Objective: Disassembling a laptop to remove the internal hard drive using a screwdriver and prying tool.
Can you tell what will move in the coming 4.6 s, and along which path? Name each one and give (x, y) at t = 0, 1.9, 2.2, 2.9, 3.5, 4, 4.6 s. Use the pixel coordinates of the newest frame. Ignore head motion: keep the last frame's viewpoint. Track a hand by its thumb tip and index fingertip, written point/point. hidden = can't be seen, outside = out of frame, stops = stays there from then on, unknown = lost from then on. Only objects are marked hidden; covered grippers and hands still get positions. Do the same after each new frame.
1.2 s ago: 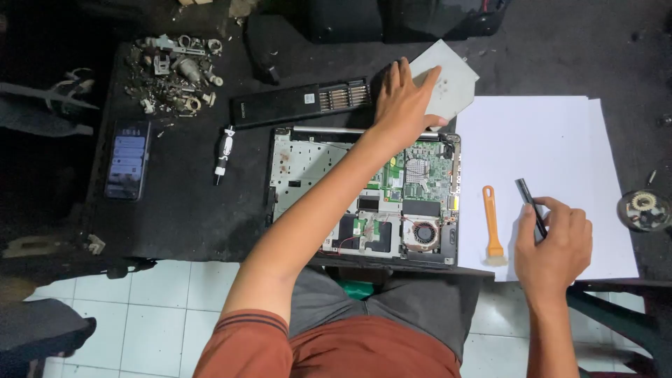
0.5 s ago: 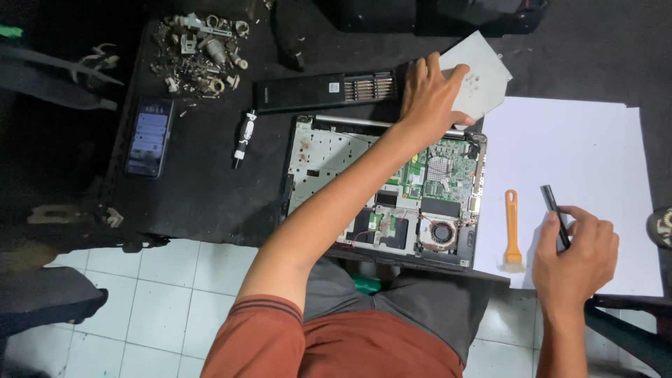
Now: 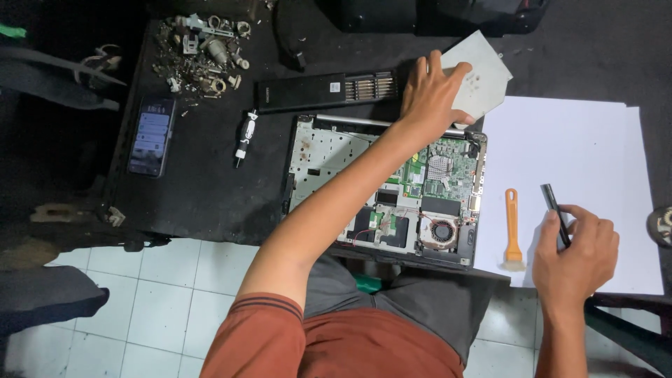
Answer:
dark slim precision screwdriver: (555, 214) (532, 199) stops
flat black laptop battery: (475, 13) (475, 13) (449, 40) (370, 122) (327, 198) stops
left hand: (469, 123)/(466, 68) (355, 200)/(353, 182) (353, 200)/(352, 183) (314, 196)/(317, 191) (279, 235)/(273, 205) (286, 234)/(287, 205) (368, 217)/(364, 172)

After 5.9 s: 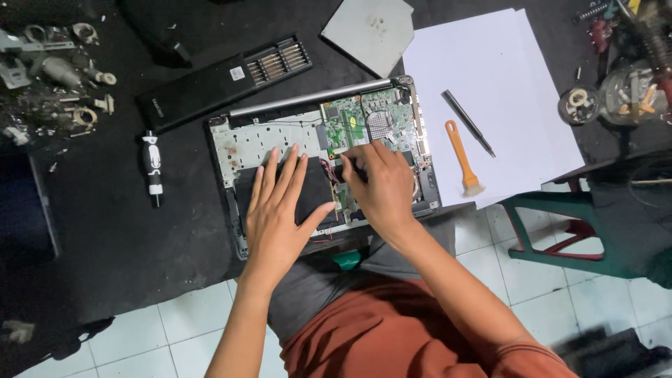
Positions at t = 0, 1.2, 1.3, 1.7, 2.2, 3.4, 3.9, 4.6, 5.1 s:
left hand: (336, 205)/(307, 155) (330, 156)/(330, 154) (330, 154)/(330, 153) (330, 155)/(329, 153) (329, 156)/(329, 154) (349, 238)/(322, 186) (336, 204)/(307, 156) (335, 199)/(309, 155) (309, 200)/(309, 187)
right hand: (345, 159)/(348, 158) (353, 150)/(350, 149) (353, 152)/(351, 151) (352, 150)/(350, 153) (354, 151)/(352, 155) (395, 219)/(387, 211) (442, 40)/(442, 31) outside outside

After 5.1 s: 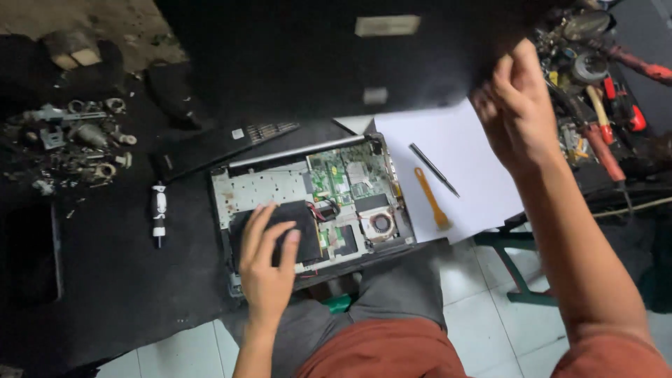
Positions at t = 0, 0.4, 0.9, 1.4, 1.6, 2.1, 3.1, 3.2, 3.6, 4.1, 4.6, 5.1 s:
black laptop bottom cover: (362, 47) (380, 264) (332, 221) (315, 212) (315, 209) (315, 213) (323, 253) (321, 250) (320, 249) (320, 246) (321, 258) (322, 259)
laptop with silver hinge: (313, 215) (313, 215) (313, 215) (313, 215) (313, 215) (317, 213) (325, 249) (323, 247) (322, 245) (326, 241) (327, 252) (328, 252)
left hand: (292, 233)/(293, 223) (249, 322)/(269, 286) (275, 290)/(222, 265) (273, 271)/(219, 251) (273, 271)/(219, 251) (264, 280)/(220, 256) (247, 340)/(232, 330) (244, 338)/(245, 337) (237, 328)/(246, 346) (238, 325)/(253, 334) (237, 338)/(243, 329) (240, 328)/(247, 323)
right hand: (485, 73)/(512, 67) (481, 271)/(496, 261) (410, 233)/(427, 212) (390, 213)/(408, 195) (390, 210)/(407, 191) (398, 219)/(410, 197) (422, 269)/(422, 248) (422, 269)/(421, 252) (425, 266)/(420, 253) (425, 260)/(407, 262) (425, 260)/(415, 266) (426, 258)/(416, 259)

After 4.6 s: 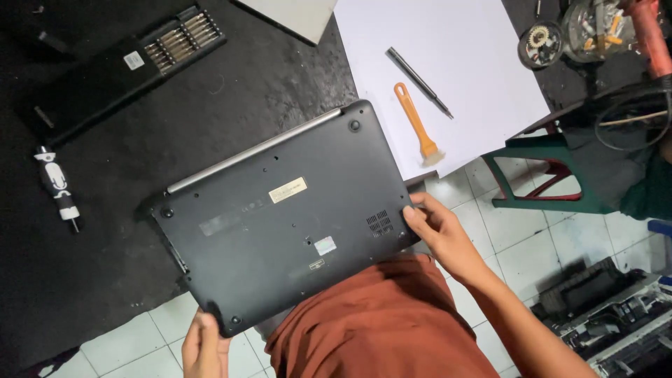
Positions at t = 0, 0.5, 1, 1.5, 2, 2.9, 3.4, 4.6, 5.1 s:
black laptop bottom cover: (288, 216) (289, 218) (286, 216) (289, 217) (288, 212) (296, 213) (298, 212) (301, 207) (294, 213)
left hand: (204, 316)/(213, 301) (205, 305)/(217, 293) (205, 306)/(217, 290) (217, 305)/(199, 306) (218, 302)/(200, 303) (208, 307)/(230, 300) (206, 306)/(226, 307) (315, 308)/(310, 294) (306, 297)/(304, 290)
right hand: (408, 210)/(397, 215) (409, 208)/(398, 206) (410, 204)/(407, 204) (411, 210)/(409, 207) (411, 201)/(410, 199) (406, 196)/(413, 198) (407, 192)/(416, 207) (408, 232)/(399, 224) (313, 290)/(311, 280)

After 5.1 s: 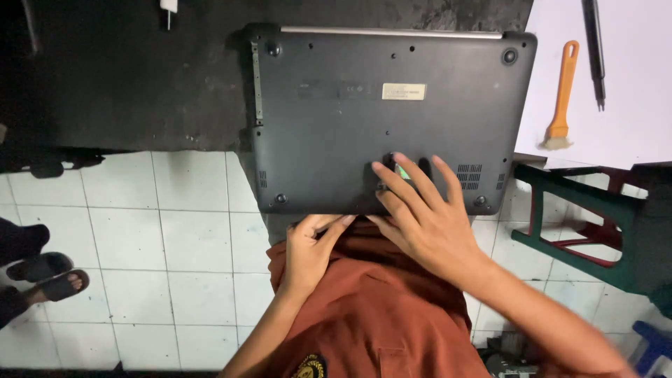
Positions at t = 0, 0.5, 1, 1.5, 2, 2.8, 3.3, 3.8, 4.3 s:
left hand: (351, 215)/(352, 208) (349, 218)/(349, 212) (351, 218)/(350, 212) (350, 219)/(347, 209) (349, 216)/(349, 213) (349, 219)/(345, 209) (352, 213)/(345, 198) (359, 223)/(340, 196) (242, 206)/(272, 192)
right hand: (373, 209)/(381, 196) (380, 216)/(382, 227) (361, 227)/(382, 234) (360, 226)/(383, 235) (363, 226)/(385, 236) (368, 223)/(387, 238) (365, 224)/(388, 237) (367, 224)/(386, 237) (388, 217)/(396, 209)

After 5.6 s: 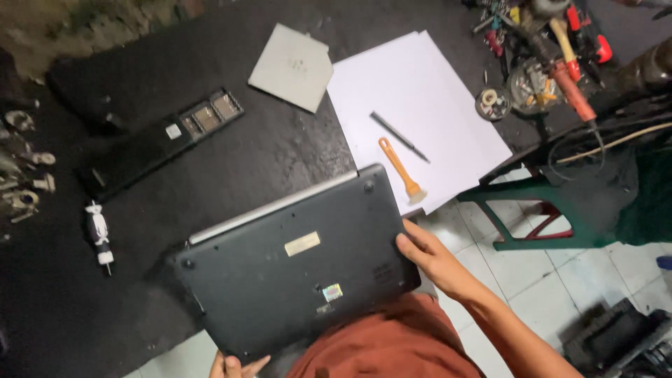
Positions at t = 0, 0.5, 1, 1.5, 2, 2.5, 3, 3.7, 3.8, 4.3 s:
black laptop bottom cover: (302, 268) (311, 273) (301, 266) (315, 261) (277, 233) (264, 212) (301, 203) (314, 224) (306, 228) (284, 239)
laptop with silver hinge: (302, 268) (311, 270) (301, 264) (315, 261) (277, 233) (264, 212) (301, 203) (314, 224) (306, 228) (284, 239)
right hand: (397, 237)/(376, 220) (401, 167)/(374, 157) (395, 162)/(368, 161) (384, 156)/(373, 146) (366, 153)/(346, 152) (379, 180)/(359, 165) (347, 240)/(350, 206) (357, 264)/(355, 224) (353, 265)/(346, 238) (336, 276)/(354, 290)

